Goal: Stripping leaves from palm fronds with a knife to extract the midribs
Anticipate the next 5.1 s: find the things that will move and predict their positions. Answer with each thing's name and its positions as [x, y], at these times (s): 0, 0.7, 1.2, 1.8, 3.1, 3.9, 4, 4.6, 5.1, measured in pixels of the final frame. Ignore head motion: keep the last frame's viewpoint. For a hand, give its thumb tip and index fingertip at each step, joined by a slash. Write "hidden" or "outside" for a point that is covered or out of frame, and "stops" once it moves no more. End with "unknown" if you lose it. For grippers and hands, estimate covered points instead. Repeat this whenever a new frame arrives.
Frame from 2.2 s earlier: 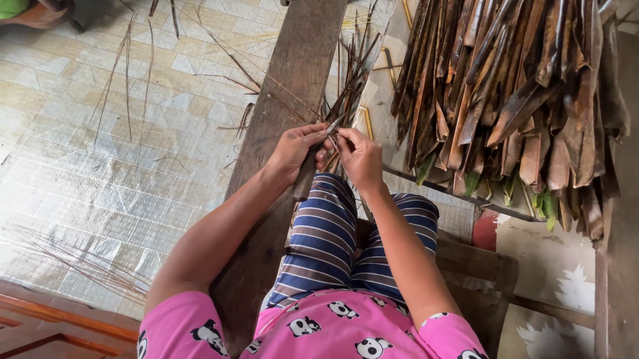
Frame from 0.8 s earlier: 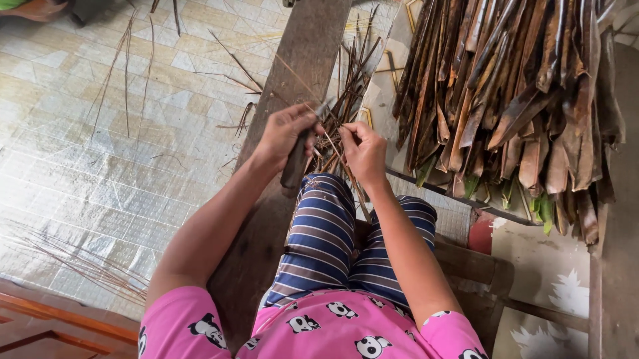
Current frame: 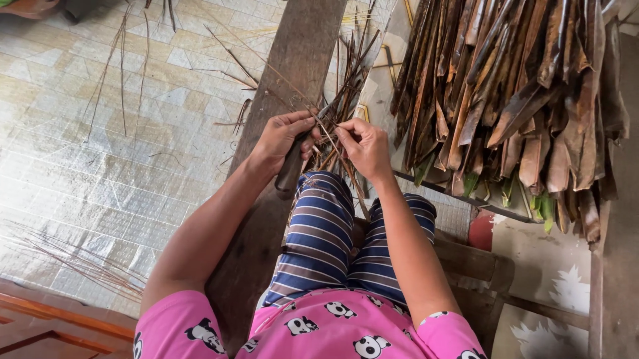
small knife with dark wooden handle: [298, 153] [308, 158] [277, 128] [313, 156] [311, 155] [312, 157] [308, 154] [307, 153] [277, 125]
left hand: [315, 120]/[320, 113] [327, 129]/[332, 121] [278, 97]/[281, 86] [327, 130]/[333, 119] [324, 126]/[328, 116] [325, 129]/[329, 117] [321, 126]/[326, 115] [318, 122]/[322, 109] [273, 93]/[275, 79]

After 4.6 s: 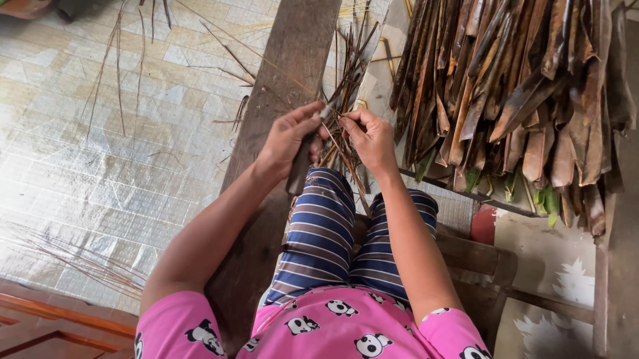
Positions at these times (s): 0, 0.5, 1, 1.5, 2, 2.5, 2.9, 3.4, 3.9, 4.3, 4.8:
small knife with dark wooden handle: [306, 150] [274, 122] [303, 147] [283, 129] [312, 155] [310, 152] [307, 148] [313, 157] [307, 153] [298, 146] [310, 154]
left hand: [316, 118]/[319, 105] [269, 90]/[270, 75] [308, 116]/[314, 105] [281, 97]/[282, 83] [327, 126]/[331, 118] [321, 121]/[326, 111] [315, 117]/[321, 110] [328, 128]/[329, 122] [324, 123]/[326, 121] [306, 114]/[310, 111] [325, 126]/[328, 121]

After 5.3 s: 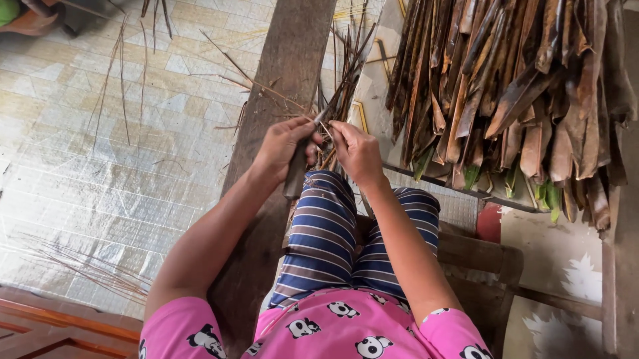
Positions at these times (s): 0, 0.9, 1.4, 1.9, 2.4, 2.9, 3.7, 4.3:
small knife with dark wooden handle: [302, 154] [304, 156] [299, 153] [302, 161] [290, 137] [278, 131] [281, 88] [278, 63]
thin palm midrib: [290, 102] [287, 97] [290, 94] [285, 94] [339, 143] [433, 229] [410, 214] [397, 208]
left hand: [311, 124]/[314, 121] [317, 126]/[320, 121] [308, 123]/[312, 116] [314, 125]/[320, 122] [294, 106]/[299, 102] [275, 100]/[276, 92] [293, 88]/[303, 67] [297, 37]/[309, 52]
right hand: [331, 127]/[326, 124] [333, 129]/[329, 124] [332, 129]/[329, 123] [331, 130]/[328, 125] [404, 223]/[406, 215] [481, 286]/[476, 282] [431, 261]/[421, 261] [407, 257]/[399, 258]

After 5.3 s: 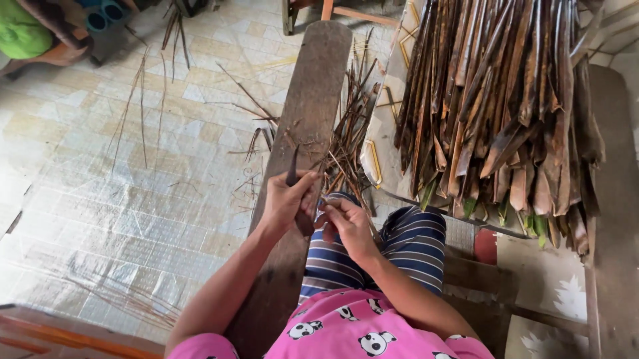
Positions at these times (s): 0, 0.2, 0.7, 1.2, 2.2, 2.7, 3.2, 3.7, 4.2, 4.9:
small knife with dark wooden handle: [297, 191] [255, 191] [246, 190] [275, 189] [271, 189] [260, 190] [266, 193] [264, 188] [265, 186] [272, 186]
thin palm midrib: [316, 194] [229, 173] [185, 148] [233, 140] [246, 126] [215, 120] [222, 117] [210, 86] [215, 86] [227, 84]
left hand: [318, 173]/[317, 182] [256, 156]/[266, 165] [241, 162]/[256, 166] [281, 164]/[292, 170] [277, 162]/[288, 164] [259, 165]/[267, 159] [269, 167]/[276, 162] [268, 163]/[275, 158] [268, 162]/[276, 158] [275, 163]/[282, 159]
right hand: [327, 207]/[321, 209] [300, 226]/[294, 215] [262, 186]/[260, 149] [323, 99]/[350, 96] [327, 96]/[351, 86] [284, 96]/[282, 65] [297, 116]/[300, 93] [279, 120]/[280, 99] [289, 108]/[300, 86] [295, 121]/[318, 94]

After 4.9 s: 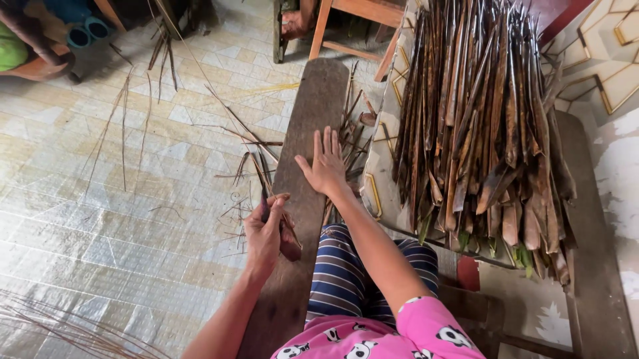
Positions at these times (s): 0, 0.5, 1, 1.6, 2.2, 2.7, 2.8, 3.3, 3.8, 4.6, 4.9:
small knife with dark wooden handle: [277, 224] [286, 236] [287, 242] [294, 245] [321, 215] [324, 196] [327, 194] [319, 199] stops
thin palm midrib: [235, 122] [300, 150] [311, 227] [369, 225] [380, 245] [372, 247] [372, 245] [365, 236] [355, 217] stops
left hand: [280, 201]/[287, 197] [297, 208]/[307, 207] [305, 228]/[307, 231] [301, 213]/[312, 215] [334, 192]/[345, 183] [337, 175]/[345, 168] [342, 174]/[351, 167] [330, 177]/[338, 164] [331, 176]/[327, 145] [337, 181]/[330, 152] [336, 181]/[331, 156]
right hand: [296, 156]/[318, 130] [328, 163]/[323, 156] [316, 224]/[318, 217] [397, 240]/[388, 237] [367, 218]/[362, 211] [354, 202]/[350, 196] [356, 193]/[349, 188] [338, 178]/[334, 174] [343, 186]/[339, 177] [346, 188]/[343, 179] [346, 190]/[343, 182]

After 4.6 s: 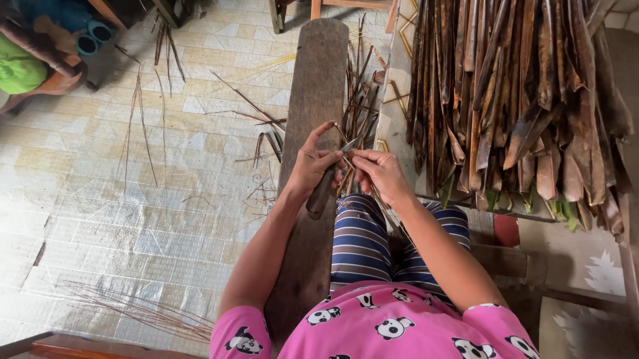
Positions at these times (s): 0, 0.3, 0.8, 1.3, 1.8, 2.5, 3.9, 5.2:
thin palm midrib: [369, 189] [369, 189] [371, 189] [377, 191] [373, 192] [371, 191] [369, 163] [367, 166]
left hand: [342, 154]/[331, 124] [341, 154]/[333, 127] [334, 150]/[335, 140] [341, 157]/[332, 129] [342, 156]/[339, 129] [332, 146]/[337, 137] [348, 154]/[347, 132] [330, 145]/[332, 130]
right hand: [353, 159]/[350, 150] [354, 161]/[350, 153] [356, 171]/[351, 162] [363, 164]/[358, 157] [360, 164]/[355, 156] [361, 170]/[355, 162] [369, 168]/[364, 159] [372, 170]/[363, 164]

